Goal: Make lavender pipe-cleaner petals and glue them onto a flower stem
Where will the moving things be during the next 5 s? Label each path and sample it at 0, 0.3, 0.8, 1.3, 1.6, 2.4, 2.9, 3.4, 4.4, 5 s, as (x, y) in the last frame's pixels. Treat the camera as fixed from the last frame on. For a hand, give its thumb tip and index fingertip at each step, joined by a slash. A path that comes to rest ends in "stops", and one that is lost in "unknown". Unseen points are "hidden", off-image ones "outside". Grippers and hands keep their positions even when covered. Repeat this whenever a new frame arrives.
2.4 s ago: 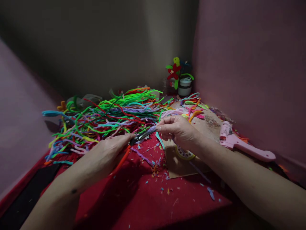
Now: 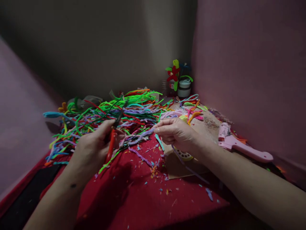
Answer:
scissors with red and yellow handles: (126, 135) (123, 131) (128, 134) (130, 136) (128, 136) (132, 140) (133, 141) (135, 141) (132, 142) (132, 141)
lavender pipe cleaner: (173, 149) (172, 151) (173, 154) (170, 154) (170, 155) (170, 149) stops
right hand: (154, 133)/(156, 132) (150, 137)/(149, 137) (147, 138)/(149, 141) (148, 140)/(149, 141) (149, 137)/(151, 144) (152, 128)/(154, 135) (157, 123)/(156, 128) (156, 125)/(156, 130) (157, 123)/(158, 132) (155, 125)/(156, 132)

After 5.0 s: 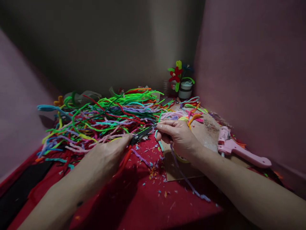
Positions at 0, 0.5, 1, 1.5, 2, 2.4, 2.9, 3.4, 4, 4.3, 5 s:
scissors with red and yellow handles: (132, 141) (114, 170) (98, 170) stops
lavender pipe cleaner: (172, 148) (171, 148) (159, 146) (126, 144) (110, 116) (102, 121) (144, 130) (148, 135) (142, 129) (139, 129) (135, 130)
left hand: (119, 151)/(135, 139) (117, 161)/(123, 156) (142, 125)/(145, 133) (101, 104)/(102, 108) (127, 115)/(134, 122) (122, 115)/(127, 121) (140, 128)/(140, 129) (150, 137)/(149, 136) (153, 140)/(152, 140) (152, 137)/(148, 143) (153, 138)/(153, 141)
right hand: (157, 125)/(157, 132) (156, 127)/(153, 126) (144, 139)/(146, 149) (148, 160)/(141, 169) (149, 146)/(142, 152) (160, 131)/(153, 125) (153, 129)/(154, 132) (153, 141)/(154, 146) (154, 150)/(156, 156) (146, 147)/(151, 154) (150, 144)/(152, 151)

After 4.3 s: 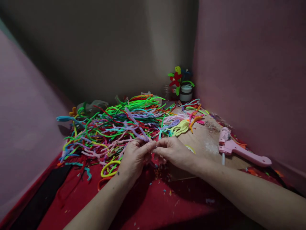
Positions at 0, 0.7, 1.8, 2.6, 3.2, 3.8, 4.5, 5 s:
lavender pipe cleaner: (143, 134) (140, 136) (142, 138) (151, 135) (148, 134) (147, 137) (149, 156) (153, 145)
left hand: (156, 141)/(152, 146) (156, 142)/(157, 145) (153, 139)/(146, 146) (157, 141)/(153, 145) (157, 146)/(156, 146) (150, 145)/(152, 137) (155, 151)/(152, 157) (154, 151)/(153, 155)
right hand: (150, 150)/(155, 157) (154, 148)/(156, 153) (154, 151)/(153, 154) (156, 144)/(157, 147) (156, 143)/(158, 147) (156, 145)/(158, 149) (159, 153)/(157, 155) (158, 153)/(157, 158)

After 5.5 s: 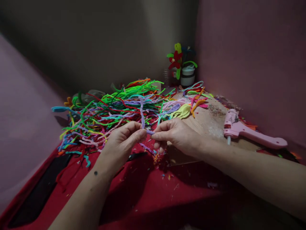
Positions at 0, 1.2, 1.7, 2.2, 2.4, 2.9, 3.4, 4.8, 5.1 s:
lavender pipe cleaner: (144, 129) (155, 147) (154, 151) (156, 141) (156, 139) (157, 138) (159, 135) (160, 131) (157, 131)
left hand: (146, 131)/(144, 136) (149, 134)/(147, 141) (153, 133)/(149, 141) (156, 137)/(150, 144) (157, 137)/(152, 142) (154, 141)/(152, 144) (159, 144)/(153, 152) (159, 137)/(155, 139) (160, 137)/(158, 132)
right hand: (152, 137)/(155, 142) (151, 143)/(151, 147) (152, 145)/(157, 150) (154, 135)/(158, 137) (155, 137)/(159, 137) (157, 141)/(156, 141) (156, 128)/(161, 132) (154, 133)/(158, 135) (153, 130)/(157, 134)

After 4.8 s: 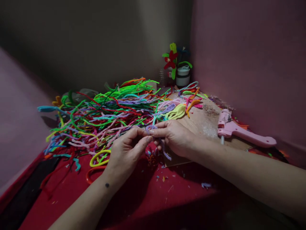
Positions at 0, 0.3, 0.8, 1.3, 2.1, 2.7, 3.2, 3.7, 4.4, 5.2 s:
lavender pipe cleaner: (154, 132) (151, 131) (151, 129) (153, 131) (142, 124) (146, 127) (147, 128) (146, 128) (151, 134) (153, 134)
left hand: (152, 138)/(149, 140) (153, 138)/(152, 133) (154, 137)/(152, 138) (153, 138)/(151, 138) (142, 130)/(141, 135) (150, 136)/(147, 142) (150, 136)/(147, 142) (151, 137)/(152, 135) (153, 140)/(154, 146) (148, 145)/(146, 151)
right hand: (148, 133)/(152, 136) (147, 131)/(151, 135) (148, 127)/(153, 131) (151, 129)/(156, 131) (148, 138)/(152, 139) (155, 128)/(154, 133) (154, 132)/(154, 139) (153, 133)/(151, 138) (147, 127)/(151, 136) (149, 125)/(156, 129)

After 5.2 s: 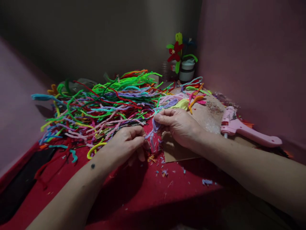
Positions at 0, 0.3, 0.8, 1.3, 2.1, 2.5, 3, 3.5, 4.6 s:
lavender pipe cleaner: (154, 128) (154, 127) (153, 129) (147, 128) (148, 135) (143, 123) (142, 129) (145, 138) (146, 141)
left hand: (148, 139)/(146, 145) (150, 133)/(149, 128) (156, 135)/(147, 142) (152, 134)/(143, 141) (152, 141)/(140, 146) (148, 129)/(140, 138) (140, 122)/(142, 119) (144, 129)/(144, 134) (141, 132)/(144, 139)
right hand: (151, 117)/(158, 123) (150, 118)/(156, 123) (153, 119)/(161, 125) (151, 120)/(153, 123) (148, 125)/(154, 128) (143, 121)/(150, 128) (144, 131)/(150, 142) (143, 136)/(146, 145) (144, 142)/(148, 146)

